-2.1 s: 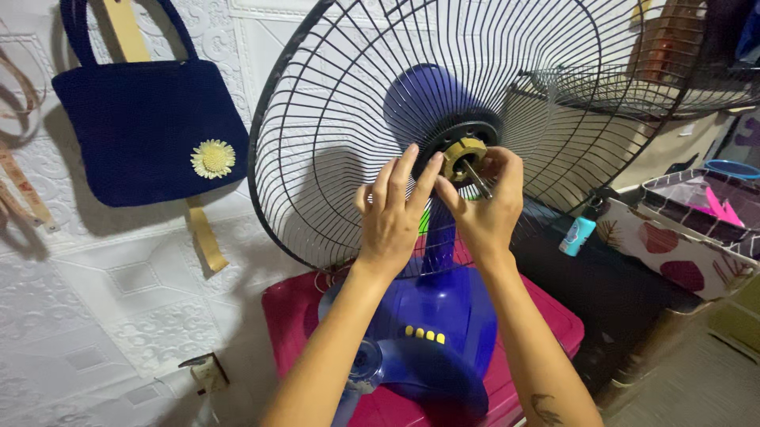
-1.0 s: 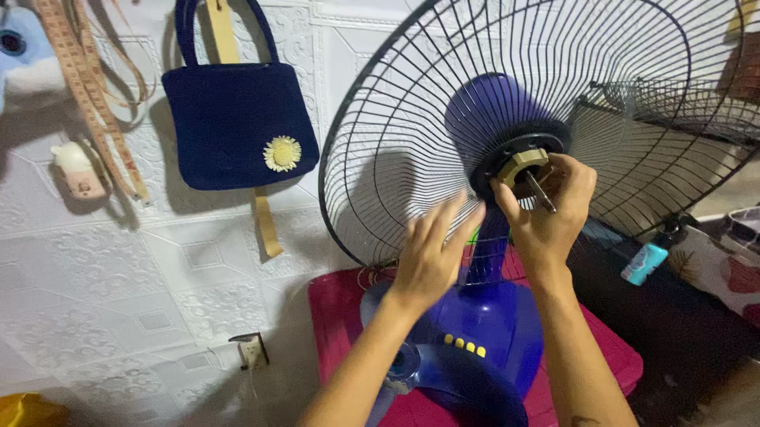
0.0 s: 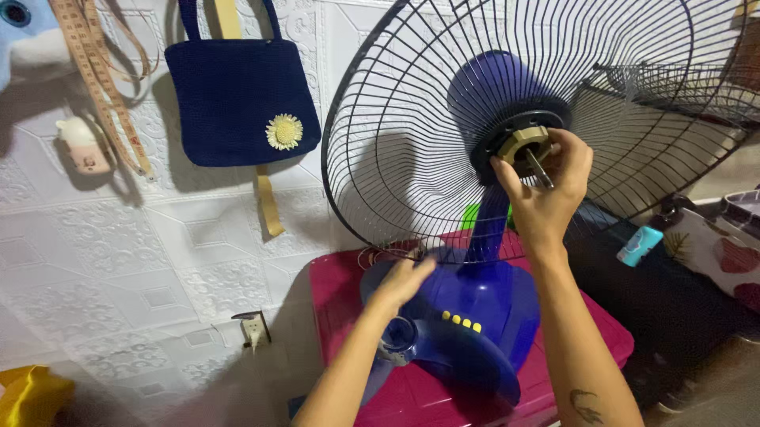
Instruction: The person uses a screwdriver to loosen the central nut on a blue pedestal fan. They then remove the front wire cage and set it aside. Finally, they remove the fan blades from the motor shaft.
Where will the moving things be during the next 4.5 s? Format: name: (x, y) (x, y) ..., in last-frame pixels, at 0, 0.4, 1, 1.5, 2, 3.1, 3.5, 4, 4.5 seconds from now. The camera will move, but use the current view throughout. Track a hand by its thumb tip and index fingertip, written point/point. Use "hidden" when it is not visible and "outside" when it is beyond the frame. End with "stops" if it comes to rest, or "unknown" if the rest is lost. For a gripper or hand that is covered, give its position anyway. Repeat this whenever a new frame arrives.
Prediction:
yellowish plastic ring nut: (524, 147) (525, 151) (526, 147) (526, 148) (528, 147) (526, 146) (524, 146) (529, 154) (547, 175)
left hand: (434, 260)/(428, 256) (409, 231)/(414, 219) (404, 231)/(408, 220) (405, 230)/(413, 221) (409, 234)/(416, 226) (411, 235)/(418, 225) (411, 234)/(419, 225) (415, 237)/(423, 228) (418, 238)/(426, 228)
right hand: (497, 159)/(549, 139) (516, 172)/(530, 131) (495, 156)/(549, 143) (505, 166)/(535, 130) (501, 154)/(554, 137) (495, 154)/(562, 126) (504, 158)/(547, 136) (541, 171)/(550, 119) (515, 174)/(574, 150)

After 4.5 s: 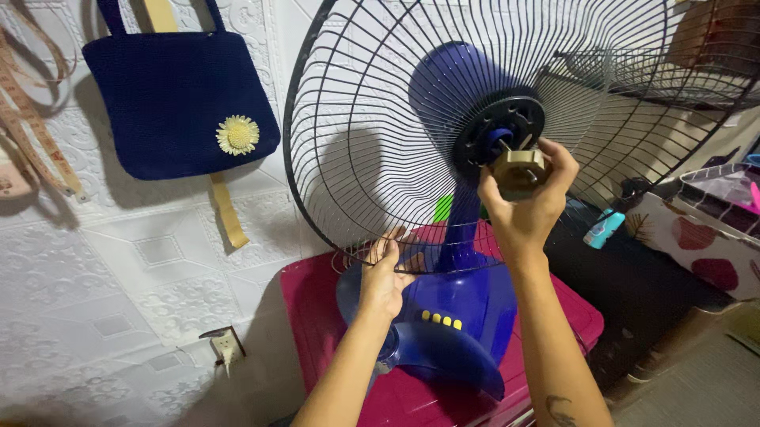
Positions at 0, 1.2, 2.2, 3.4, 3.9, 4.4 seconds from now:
yellowish plastic ring nut: (520, 172) (412, 397) (397, 406) stops
black wire rear fan cage: (499, 134) (497, 134) (498, 133) (511, 177) (545, 212) (561, 295)
left hand: (392, 240)/(400, 229) (392, 241)/(400, 230) (398, 250)/(407, 239) (406, 298)/(412, 282) (398, 317)/(409, 298) (360, 390)/(393, 359)
right hand: (488, 171)/(545, 145) outside/(410, 382) (610, 252)/(640, 243) (604, 275)/(611, 249) (603, 326)/(615, 289) outside/(623, 423)

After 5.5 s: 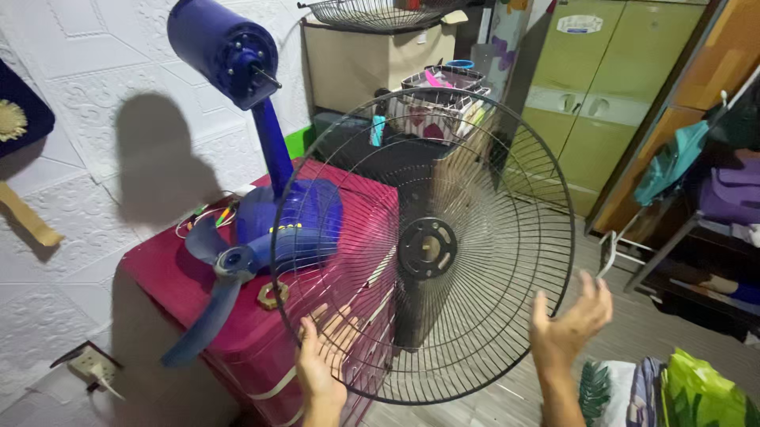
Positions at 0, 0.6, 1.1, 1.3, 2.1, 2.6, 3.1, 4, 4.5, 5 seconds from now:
black wire rear fan cage: (427, 248) (435, 263) (475, 283) (476, 282) (481, 187) (465, 148) (445, 76) outside (402, 0) (398, 13)
left hand: (302, 319)/(324, 310) (326, 306)/(297, 289) (390, 322)/(376, 285) (389, 318)/(375, 281) (379, 245)/(348, 217) (358, 211)/(330, 185) (331, 121)/(310, 108) outside outside (329, 7)/(325, 13)
right hand: (541, 294)/(580, 276) (542, 352)/(534, 311) (574, 398)/(573, 356) (587, 397)/(584, 357) (622, 238)/(595, 224) (615, 183)/(583, 176) (588, 104)/(561, 105) outside outside outside

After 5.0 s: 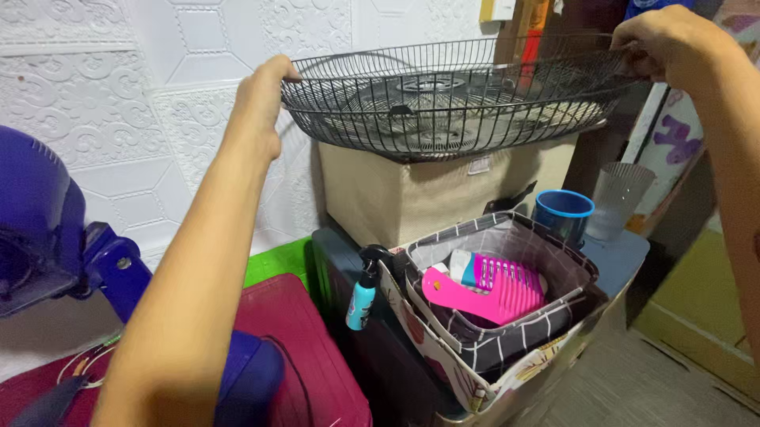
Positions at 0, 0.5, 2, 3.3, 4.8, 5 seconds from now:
black wire rear fan cage: (437, 88) (457, 100) hidden hidden hidden hidden
black power cord: hidden hidden hidden (324, 408) outside outside
left hand: (291, 76)/(292, 84) (285, 68)/(258, 87) outside outside outside/(158, 419) outside
right hand: (617, 43)/(623, 51) (646, 31)/(661, 27) outside (252, 367)/(258, 365) outside outside/(254, 413)

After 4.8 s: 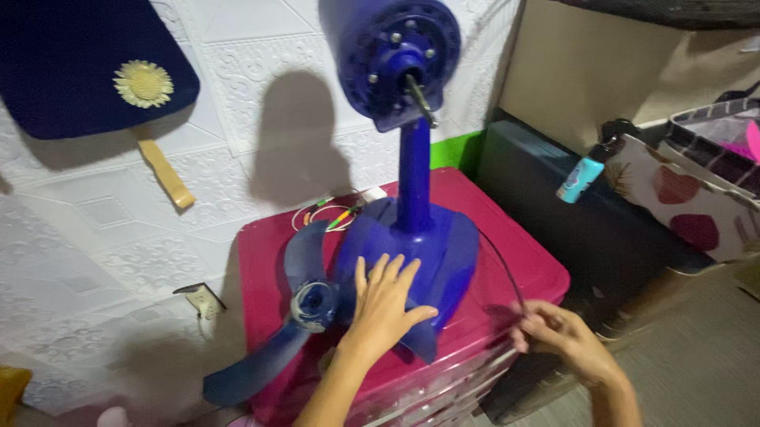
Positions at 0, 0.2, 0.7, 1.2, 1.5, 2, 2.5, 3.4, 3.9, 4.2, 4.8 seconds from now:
black power cord: (521, 302) (508, 292) (458, 292) (444, 334) (457, 368) (491, 369) outside (351, 413) (559, 412) (650, 407) (625, 344)
left hand: (436, 312)/(415, 259) (490, 335)/(474, 280) (459, 266)/(475, 278) (401, 254)/(424, 242) (406, 338)/(430, 322) outside (359, 419)/(381, 422) outside/(272, 422) outside outside/(473, 419) (667, 382)/(651, 366)
right hand: (526, 321)/(512, 313) (530, 276)/(500, 260) (513, 261)/(479, 245) (450, 402)/(426, 396) (452, 393)/(422, 377) (507, 366)/(480, 331) outside outside/(413, 417) outside outside (601, 372)/(587, 334)

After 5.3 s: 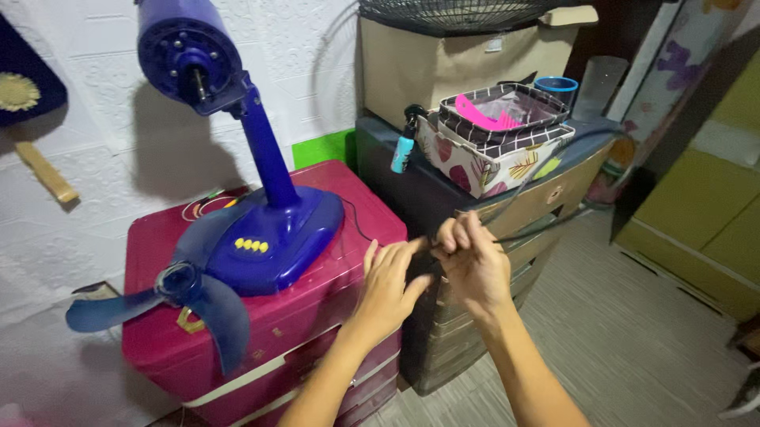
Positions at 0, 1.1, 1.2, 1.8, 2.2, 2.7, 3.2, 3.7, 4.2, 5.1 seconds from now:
blue three-blade fan propeller: (178, 282) (178, 282) (178, 282) (178, 282) (178, 282) (178, 282) (177, 281) (132, 290) (268, 312) (539, 315)
black power cord: (463, 242) (341, 234) (331, 237) (342, 259) (331, 246) stops
left hand: (429, 284)/(417, 241) (325, 190)/(326, 190) (319, 202)/(324, 200) (323, 249)/(336, 237) (313, 274)/(320, 242) (231, 314)/(239, 300) (202, 333)/(192, 324) (222, 328)/(204, 317) (226, 317)/(193, 297) (514, 356)/(523, 354)
right hand: (476, 214)/(469, 243) (340, 238)/(334, 228) (333, 246)/(327, 233) (363, 253)/(352, 240) (351, 263)/(348, 247) (252, 294)/(256, 267) (191, 308)/(205, 256) (166, 319)/(186, 257) (287, 335)/(319, 286) (506, 343)/(569, 298)

